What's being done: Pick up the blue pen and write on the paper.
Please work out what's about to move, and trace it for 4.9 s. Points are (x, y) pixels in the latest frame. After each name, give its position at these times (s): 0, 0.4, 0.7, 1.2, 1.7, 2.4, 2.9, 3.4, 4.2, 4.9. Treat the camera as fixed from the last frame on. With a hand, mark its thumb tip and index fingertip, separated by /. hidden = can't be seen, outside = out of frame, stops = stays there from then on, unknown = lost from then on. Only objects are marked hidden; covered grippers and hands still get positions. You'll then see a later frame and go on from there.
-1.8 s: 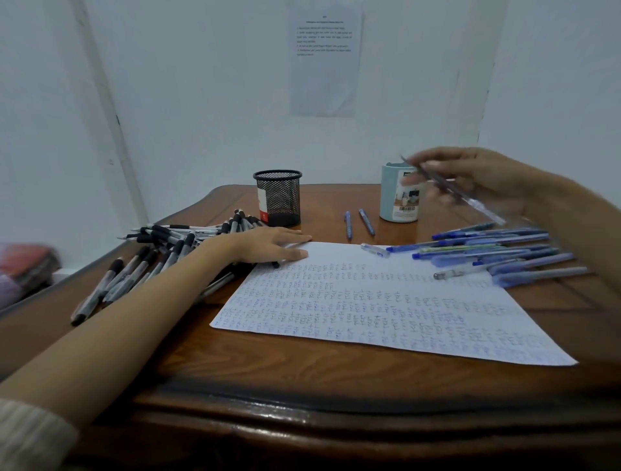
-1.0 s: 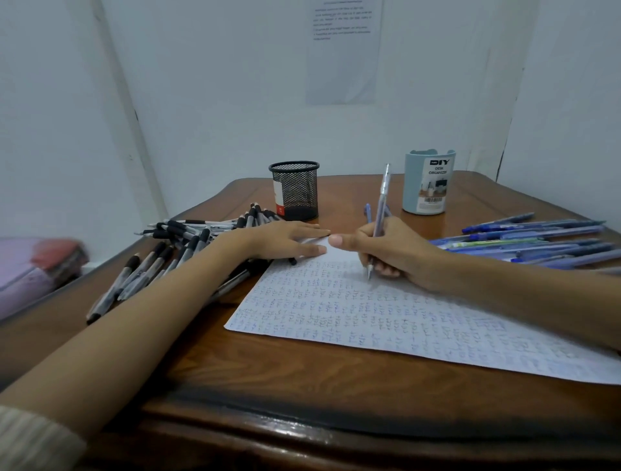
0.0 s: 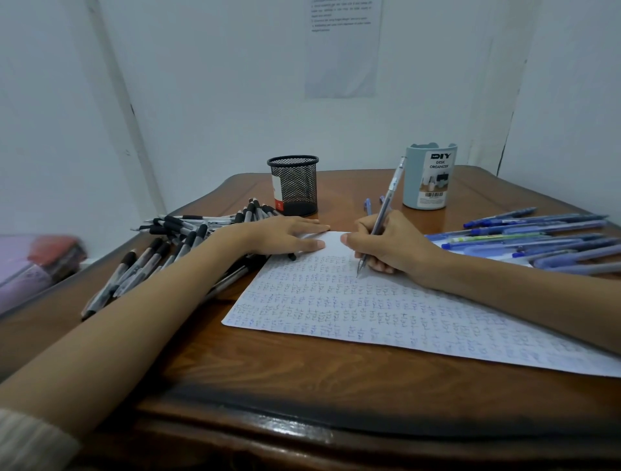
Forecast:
clear silver pen: (382, 214) (381, 214) (383, 210) (392, 206) (490, 170) (470, 177) (457, 190) (398, 191) (382, 205) (382, 205)
clear pen cap: hidden hidden hidden hidden (399, 239) (407, 217) (408, 207) (381, 186) (379, 197) (379, 197)
blue retractable pen: (455, 235) (455, 235) (455, 235) (455, 235) (455, 235) (455, 235) (455, 235) (455, 235) (455, 235) (433, 218)
left hand: (324, 242)/(331, 225) (323, 242)/(331, 226) (322, 242)/(331, 225) (324, 242)/(332, 225) (402, 244)/(403, 230) (399, 222)/(402, 220) (395, 215)/(397, 209) (329, 224)/(335, 209) (327, 221)/(332, 217) (349, 236)/(351, 225)
right hand: (340, 239)/(364, 252) (341, 238)/(364, 251) (340, 235)/(366, 249) (342, 221)/(371, 242) (457, 183)/(450, 200) (418, 194)/(433, 196) (439, 180)/(430, 200) (388, 194)/(385, 188) (405, 198)/(390, 199) (400, 214)/(425, 236)

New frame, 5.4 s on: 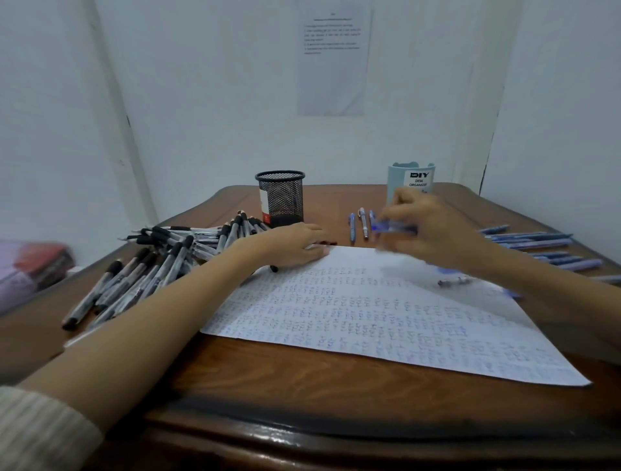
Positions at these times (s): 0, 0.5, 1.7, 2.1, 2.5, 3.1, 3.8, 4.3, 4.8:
blue retractable pen: (402, 227) (406, 208) (375, 236) (374, 237) (375, 235) (378, 233) (391, 234) (391, 201) (375, 220)
left hand: (330, 248)/(336, 238) (312, 241)/(317, 235) (322, 245)/(329, 236) stops
right hand: (365, 243)/(375, 236) (386, 187)/(360, 216) (336, 260)/(358, 264) (335, 260)/(357, 267) (338, 258)/(358, 263) (331, 251)/(356, 260) (372, 200)/(353, 216) (370, 191)/(373, 205) (371, 212)/(381, 216)

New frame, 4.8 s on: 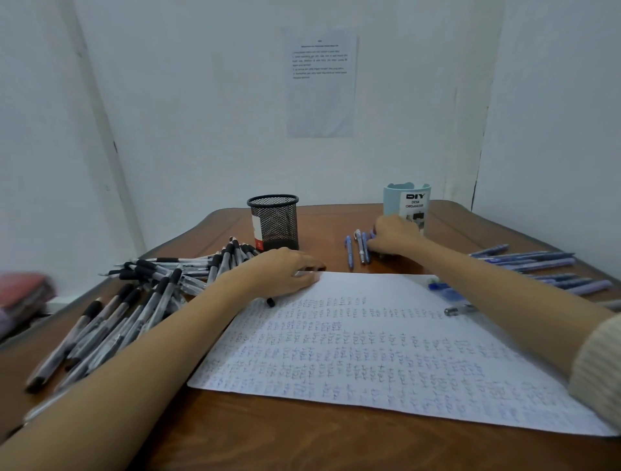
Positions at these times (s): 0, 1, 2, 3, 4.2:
blue retractable pen: hidden (450, 262) (409, 198) (391, 272) (378, 261)
right hand: (368, 235)/(378, 238) (433, 265)/(421, 259) (405, 128)/(380, 191) (351, 254)/(365, 219) (333, 282)/(360, 295)

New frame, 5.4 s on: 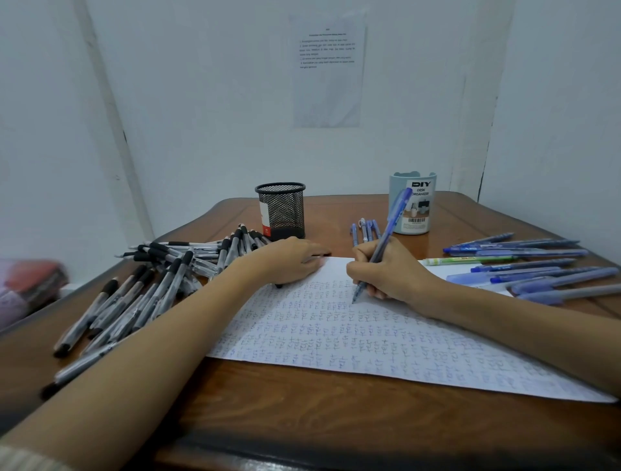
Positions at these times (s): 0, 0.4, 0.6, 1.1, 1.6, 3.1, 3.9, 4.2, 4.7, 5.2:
blue retractable pen: (382, 245) (383, 245) (384, 241) (413, 232) (412, 236) (390, 240) (390, 240) (390, 240) (390, 240) hidden
light purple-blue stick pen: (485, 277) (485, 277) (485, 277) (485, 277) (485, 277) (485, 277) (464, 255) (415, 241) (454, 264) (419, 228)
light purple-blue pen cap: (460, 279) (460, 279) (460, 279) (460, 279) (460, 279) (460, 279) (436, 252) (385, 239) (410, 261) (410, 261)
left hand: (324, 259)/(331, 249) (324, 259)/(330, 250) (329, 260)/(331, 252) (331, 263)/(330, 250) (332, 263)/(332, 250) (340, 298)/(348, 291) (327, 317)/(326, 291) (333, 311)/(330, 283) (326, 317)/(330, 287) (321, 312)/(322, 284)
right hand: (346, 269)/(372, 277) (346, 267)/(369, 276) (336, 260)/(366, 273) (393, 201)/(388, 219) (399, 211)/(383, 228) (434, 249)/(423, 256) (447, 256)/(443, 248) (401, 242)/(390, 222) (449, 273)/(422, 249) (350, 235)/(361, 249)

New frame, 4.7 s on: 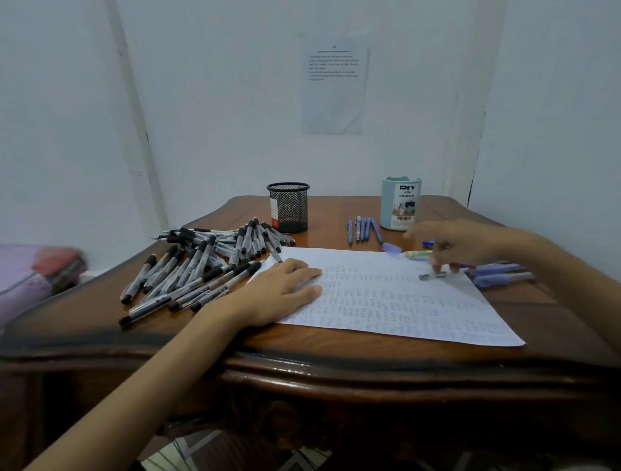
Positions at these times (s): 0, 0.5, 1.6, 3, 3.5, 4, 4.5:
light purple-blue stick pen: (427, 252) (395, 220) (362, 237) (366, 234) (467, 196) (463, 206) (427, 212)
light purple-blue pen cap: (392, 249) (392, 249) (392, 249) (392, 249) (392, 249) (384, 245) (366, 241)
left hand: (322, 285)/(326, 265) (318, 282)/(320, 264) (321, 274)/(324, 258) (323, 275)/(325, 259) (374, 239)/(380, 242) (380, 247)/(380, 240) (360, 247)/(365, 243)
right hand: (421, 258)/(403, 240) (343, 224)/(351, 235) (336, 255)/(352, 263) (340, 250)/(354, 259) (442, 200)/(430, 212) (434, 209)/(435, 214) (393, 211)/(399, 217)

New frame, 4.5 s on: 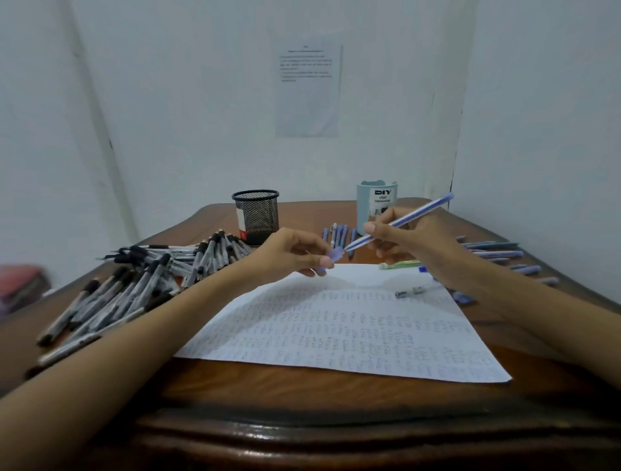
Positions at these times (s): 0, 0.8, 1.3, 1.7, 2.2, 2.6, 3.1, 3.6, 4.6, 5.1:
light purple-blue stick pen: (399, 222) (385, 230) (359, 250) (340, 232) (347, 231) stops
light purple-blue pen cap: (336, 254) (341, 249) (323, 263) (335, 252) (345, 243) (345, 243) (345, 243) hidden hidden hidden
blue retractable pen: hidden hidden hidden hidden (433, 257) (433, 257) (419, 261) (366, 243) (370, 247) (353, 247)
left hand: (329, 262)/(335, 257) (334, 255)/(344, 246) (319, 272)/(327, 265) (305, 273)/(311, 262) (304, 267)/(312, 262) (304, 270)/(313, 261) (303, 267)/(312, 260) (294, 269)/(305, 264) (298, 271)/(305, 258) (299, 269)/(307, 257)
right hand: (362, 221)/(369, 228) (369, 210)/(350, 237) (340, 244)/(345, 243) (335, 229)/(334, 225) (368, 223)/(352, 221) (433, 249)/(428, 247) (404, 261)/(398, 258) (348, 253)/(333, 246) (345, 220)/(327, 244) (294, 265)/(332, 276)

